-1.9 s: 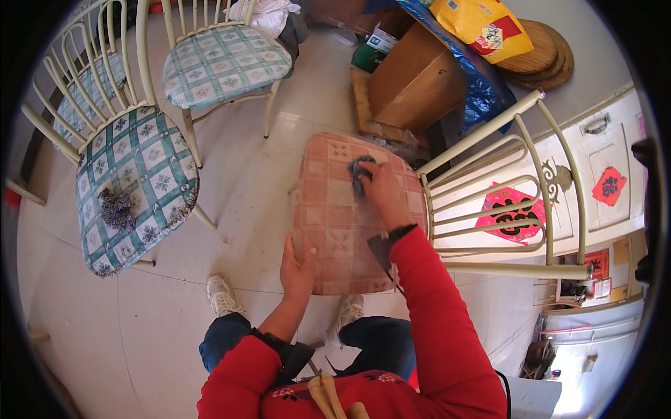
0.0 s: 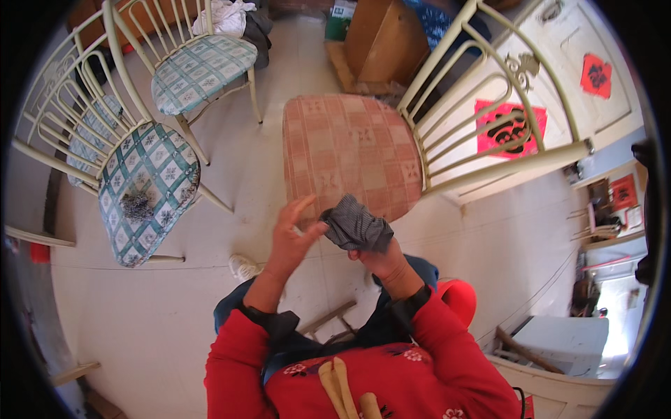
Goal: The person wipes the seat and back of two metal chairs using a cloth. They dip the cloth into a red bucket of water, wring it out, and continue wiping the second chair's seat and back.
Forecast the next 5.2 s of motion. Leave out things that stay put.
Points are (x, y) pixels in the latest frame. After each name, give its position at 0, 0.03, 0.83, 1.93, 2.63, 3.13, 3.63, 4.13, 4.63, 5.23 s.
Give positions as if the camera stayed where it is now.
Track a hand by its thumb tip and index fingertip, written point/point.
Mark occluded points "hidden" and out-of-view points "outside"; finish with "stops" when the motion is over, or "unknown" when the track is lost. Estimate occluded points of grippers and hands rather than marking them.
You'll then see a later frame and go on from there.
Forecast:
grey cloth: (356, 225) (354, 229) (423, 240) (396, 234) (356, 126) (352, 120) (382, 173) (369, 104) (394, 202) (381, 117)
left hand: (311, 212)/(302, 196) (324, 222)/(313, 202) (399, 204)/(413, 215) (334, 183)/(322, 153) (337, 208)/(328, 179) (333, 204)/(327, 179) (331, 206)/(326, 179) stops
right hand: (375, 220)/(356, 218) (371, 223)/(353, 222) (433, 230)/(418, 230) (409, 233)/(397, 231) (361, 132)/(356, 121) (357, 128)/(352, 120) (386, 185)/(383, 173) (372, 110)/(368, 103) (396, 211)/(394, 199) (384, 121)/(381, 116)

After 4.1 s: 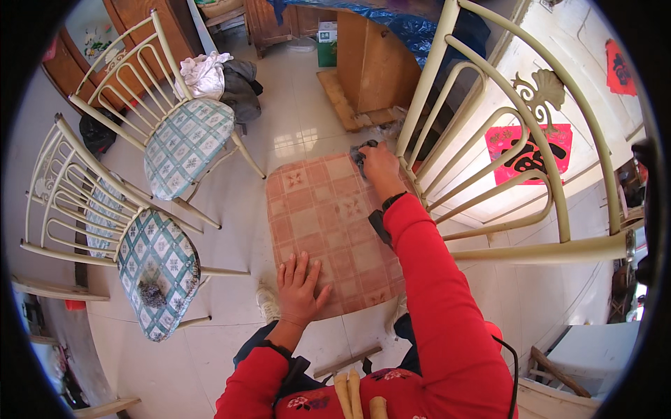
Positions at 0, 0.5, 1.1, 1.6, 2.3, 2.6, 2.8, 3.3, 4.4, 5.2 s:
grey cloth: (363, 154) (397, 272) (377, 169) (396, 232) (377, 166) (390, 200) (396, 264) (383, 270) (390, 268) (353, 253)
left hand: (326, 287)/(317, 263) (324, 281)/(316, 258) (326, 285)/(317, 261) (324, 282)/(316, 259) (324, 284)/(315, 261) (324, 282)/(315, 260) (322, 280)/(315, 258) (320, 278)/(314, 257) (267, 269)/(279, 265) (262, 266)/(284, 262)
right hand: (367, 161)/(361, 153) (400, 281)/(396, 269) (380, 174)/(377, 167) (399, 245)/(397, 231) (382, 173)/(380, 163) (393, 211)/(392, 197) (392, 276)/(393, 262) (379, 289)/(375, 278) (386, 285)/(380, 273) (353, 267)/(347, 253)

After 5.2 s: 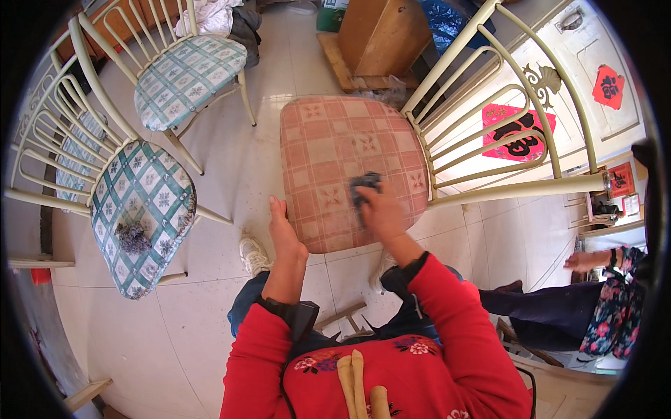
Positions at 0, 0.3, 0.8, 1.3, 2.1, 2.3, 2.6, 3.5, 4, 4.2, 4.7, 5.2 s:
grey cloth: (364, 191) (291, 203) (307, 191) (388, 165) (350, 181) (351, 185) (339, 190) (380, 182) (308, 197) (382, 163) (285, 174) (357, 143)
left hand: (270, 199)/(286, 201) (261, 198)/(287, 196) (267, 200)/(290, 198) (284, 199)/(293, 196) (318, 206)/(281, 190) (302, 197)/(281, 188) (330, 196)/(310, 175) (286, 186)/(294, 183) (278, 191)/(285, 187) (282, 192)/(285, 189) (277, 191)/(288, 190) (288, 195)/(289, 193)
right hand: (363, 206)/(358, 191) (308, 216)/(298, 206) (317, 213)/(308, 199) (384, 171)/(382, 157) (371, 176)/(350, 170) (370, 179)/(346, 171) (352, 182)/(333, 180) (386, 177)/(380, 170) (319, 208)/(312, 194) (381, 166)/(384, 155) (299, 182)/(295, 170) (357, 148)/(358, 137)

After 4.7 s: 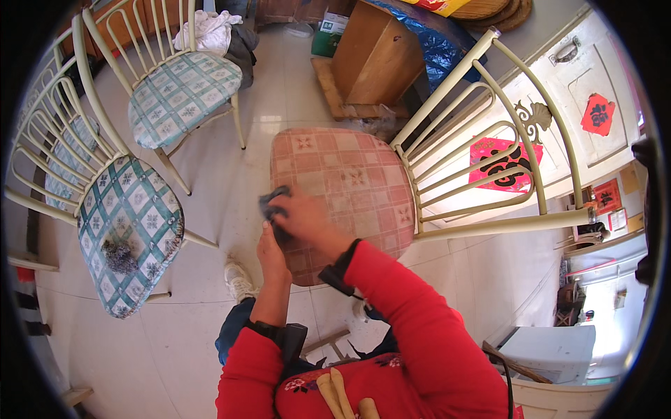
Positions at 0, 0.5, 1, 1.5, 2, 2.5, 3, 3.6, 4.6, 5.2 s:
grey cloth: (274, 204) (346, 176) (389, 167) (314, 168) (283, 169) (361, 145) (341, 138) (277, 176) (279, 160) (304, 208)
left hand: (265, 222)/(276, 220) (276, 226)/(277, 223) (288, 230)/(279, 222) (287, 231)/(279, 222) (288, 231)/(281, 222) (291, 232)/(279, 224) (292, 232)/(281, 225) (286, 225)/(286, 222) (256, 219)/(273, 220) (249, 221)/(267, 222)
right hand: (287, 213)/(284, 201) (346, 181)/(347, 170) (386, 165)/(391, 160) (323, 170)/(321, 160) (295, 172)/(294, 161) (359, 141)/(363, 136) (341, 135)/(345, 128) (283, 183)/(278, 173) (284, 167)/(279, 156) (309, 216)/(302, 202)

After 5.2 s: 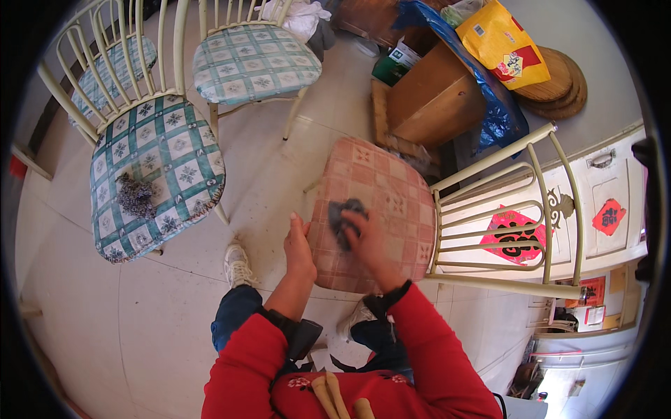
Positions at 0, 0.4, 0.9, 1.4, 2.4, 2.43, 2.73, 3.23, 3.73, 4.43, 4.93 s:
grey cloth: (345, 219) (356, 151) (349, 271) (363, 172) (378, 220) (380, 209) (385, 157) (383, 255) (399, 193) (393, 264) (408, 195)
left hand: (292, 213)/(301, 219) (297, 214)/(309, 221) (299, 212)/(309, 218) (301, 216)/(309, 220) stops
right hand: (346, 229)/(345, 213) (360, 154)/(363, 144) (353, 278)/(350, 263) (365, 176)/(366, 165) (378, 231)/(379, 217) (380, 216)/(382, 202) (388, 156)/(390, 150) (384, 265)/(386, 250) (402, 196)/(404, 186) (393, 272)/(396, 258) (409, 199)/(412, 189)

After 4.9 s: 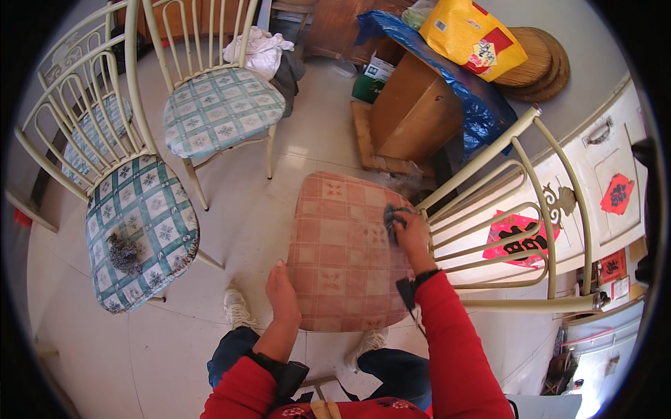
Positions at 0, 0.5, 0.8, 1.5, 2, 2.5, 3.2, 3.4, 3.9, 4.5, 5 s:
grey cloth: (393, 220) (396, 254) (390, 312) (400, 212) (385, 307) (352, 350) (448, 379) (474, 380) (491, 398) (459, 400) (408, 390)
left hand: (277, 263)/(283, 261) (278, 261)/(284, 259) (281, 261)/(281, 257) (284, 263)/(284, 257) (278, 254)/(284, 251) (285, 338)/(284, 323) (453, 378)/(454, 368) (475, 375)/(475, 366) (493, 389)/(496, 381) (448, 380)/(458, 364) (435, 374)/(439, 361)
right hand: (395, 223)/(397, 212) (397, 260)/(400, 248) (389, 321)/(393, 307) (404, 211)/(408, 205) (382, 314)/(388, 304) (361, 352)/(347, 346) (466, 370)/(461, 363) (492, 376)/(490, 365) (507, 393)/(504, 384) (471, 397)/(467, 395) (414, 394)/(410, 392)

